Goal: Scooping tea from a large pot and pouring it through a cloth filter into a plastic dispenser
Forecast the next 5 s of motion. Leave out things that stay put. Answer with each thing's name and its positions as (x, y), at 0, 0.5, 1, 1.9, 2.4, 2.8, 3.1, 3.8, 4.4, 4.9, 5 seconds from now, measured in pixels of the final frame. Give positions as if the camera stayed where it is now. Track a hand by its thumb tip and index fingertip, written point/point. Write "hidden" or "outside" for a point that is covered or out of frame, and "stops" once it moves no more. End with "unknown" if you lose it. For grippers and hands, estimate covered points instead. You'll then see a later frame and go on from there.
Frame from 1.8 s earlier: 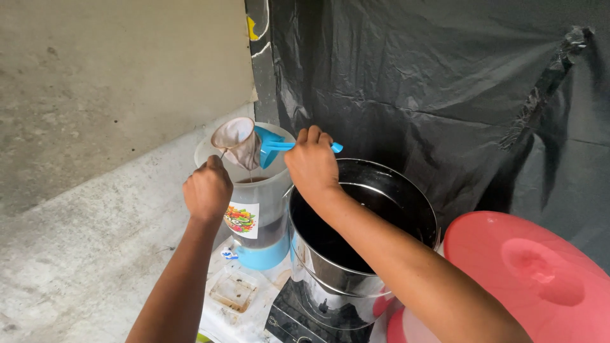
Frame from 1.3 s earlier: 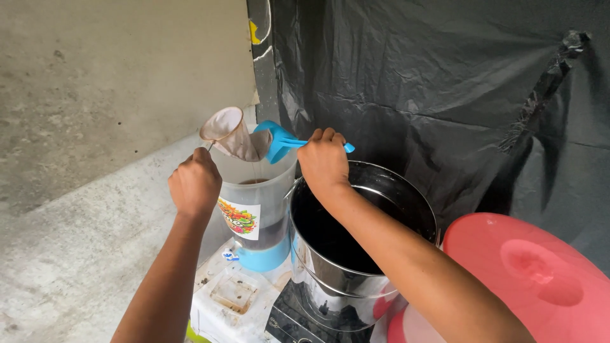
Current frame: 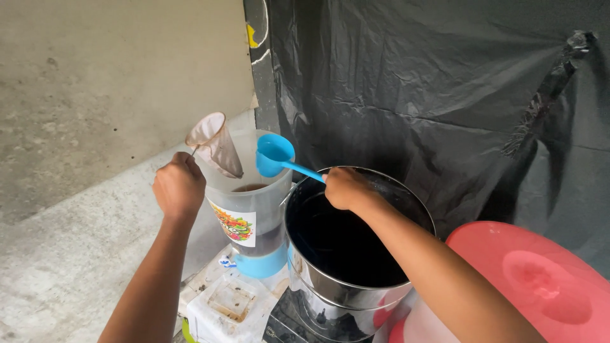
cloth filter with wire handle: (213, 144) (220, 145) (228, 157) (231, 156) (231, 155) (228, 147) (222, 133) (219, 119) (219, 119) (228, 121) (229, 124)
blue plastic ladle: (281, 160) (285, 163) (285, 164) (287, 164) (285, 164) (285, 164) (282, 166) (273, 160) (261, 156) (262, 146) (263, 146)
left hand: (188, 163)/(189, 166) (203, 171)/(201, 170) (216, 179)/(212, 178) (213, 174)/(211, 176) (215, 175)/(213, 177) (215, 173)/(212, 174) (204, 159)/(203, 160) (198, 141)/(201, 142) (199, 147)/(203, 147) (205, 150)/(209, 149) (205, 152)/(211, 152)
right hand: (328, 184)/(331, 186) (342, 182)/(348, 184) (345, 186)/(348, 179) (344, 188)/(345, 186) (343, 188)/(345, 189) (343, 190)/(345, 187) (342, 198)/(346, 191) (334, 183)/(329, 184) (305, 179)/(304, 176) (303, 175)/(304, 171) (303, 174)/(305, 170)

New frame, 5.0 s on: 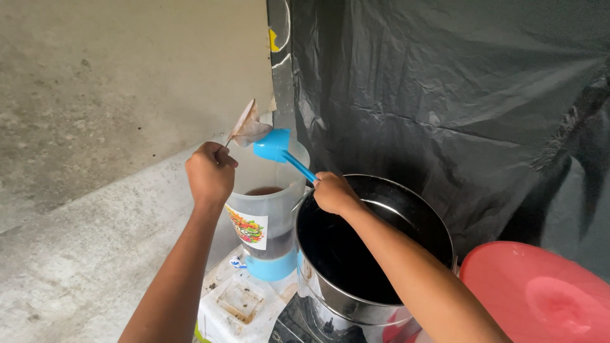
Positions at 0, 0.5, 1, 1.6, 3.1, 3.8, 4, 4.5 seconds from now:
cloth filter with wire handle: (247, 128) (249, 127) (243, 125) (249, 136) (253, 135) (254, 143) (253, 146) (255, 154)
blue plastic ladle: (279, 151) (279, 143) (287, 137) (290, 139) (289, 131) (290, 138) (290, 141) (290, 148)
left hand: (222, 154)/(227, 154) (219, 156)/(226, 156) (213, 158)/(217, 157) (226, 167)/(226, 168) (233, 168)/(233, 168) (235, 181)/(234, 181) (234, 182)/(233, 182) (233, 185)/(232, 186)
right hand: (317, 181)/(320, 176) (312, 178)/(315, 175) (324, 179)/(326, 173) (334, 186)/(333, 178) (339, 183)/(335, 171) (340, 187)/(335, 175) stops

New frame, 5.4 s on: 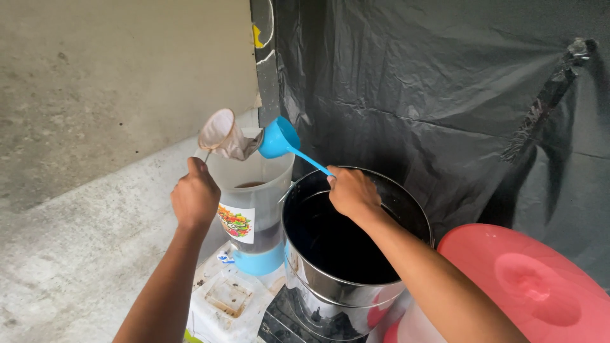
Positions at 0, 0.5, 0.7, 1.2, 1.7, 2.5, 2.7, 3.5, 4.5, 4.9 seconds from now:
cloth filter with wire handle: (224, 135) (207, 126) (204, 127) (206, 131) (196, 142) (198, 131) (205, 137) (196, 140) (153, 189) (166, 234)
blue plastic ladle: (285, 144) (293, 134) (289, 134) (273, 131) (264, 133) (247, 164) (251, 179) (240, 179) (252, 182) (252, 182)
left hand: (203, 171)/(201, 170) (185, 158)/(184, 158) (181, 159)/(180, 159) (182, 169)/(182, 168) (171, 182)/(170, 180) (176, 168)/(174, 167) (183, 169)/(184, 169) (176, 175)/(176, 174) (141, 250)/(141, 245) (162, 297)/(160, 291)
right hand: (331, 179)/(326, 170) (343, 173)/(340, 163) (342, 173)/(339, 161) (334, 174)/(332, 164) (320, 182)/(320, 170) (289, 181)/(287, 174) (278, 178)/(275, 177) (245, 186)/(252, 185) (202, 267)/(199, 254) (167, 307)/(165, 285)

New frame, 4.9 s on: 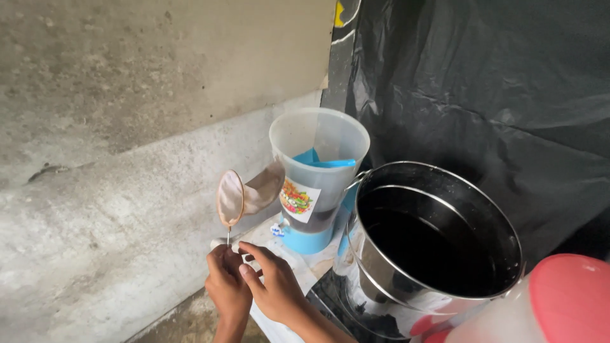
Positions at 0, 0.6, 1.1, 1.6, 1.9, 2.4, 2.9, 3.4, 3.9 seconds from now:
cloth filter with wire handle: (239, 197) (249, 238) (262, 254) (259, 261) (258, 257) (267, 251) (273, 257) (272, 259) (267, 261)
left hand: (231, 255)/(228, 249) (253, 292)/(242, 279) (257, 293)/(257, 289) (259, 291)/(261, 289) (267, 279)/(267, 280) (279, 275)/(275, 273) (279, 291)/(279, 284) (245, 321)/(248, 323) (260, 292)/(257, 281)
right hand: (243, 267)/(241, 246) (242, 296)/(244, 277) (259, 304)/(259, 289) (262, 307)/(263, 292) (267, 291)/(267, 286) (270, 294)/(275, 291) (282, 300)/(276, 301) (283, 300)/(281, 300) (269, 291)/(283, 288)

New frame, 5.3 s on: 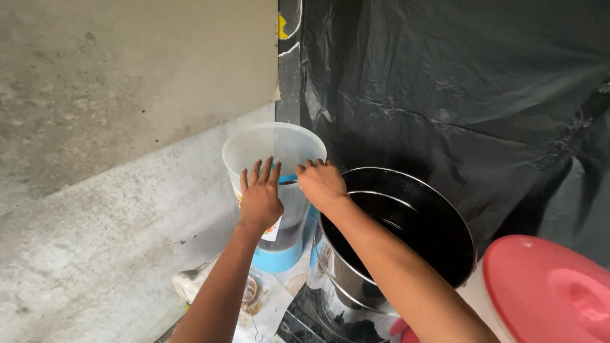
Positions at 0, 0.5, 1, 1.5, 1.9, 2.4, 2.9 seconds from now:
blue plastic ladle: (288, 178) (286, 174) (288, 144) (310, 141) (361, 152) (409, 216) (396, 231)
left hand: (269, 198)/(279, 165) (271, 203)/(279, 157) (282, 203)/(273, 160) (298, 184)/(305, 170) (314, 191)/(314, 195) (310, 183)/(310, 193) (318, 184)/(309, 198)
right hand: (302, 185)/(305, 175) (319, 165)/(315, 170) (362, 159)/(363, 160) (399, 170)/(397, 168) (497, 189)/(492, 198) (532, 228)/(535, 241) (479, 215)/(475, 221)

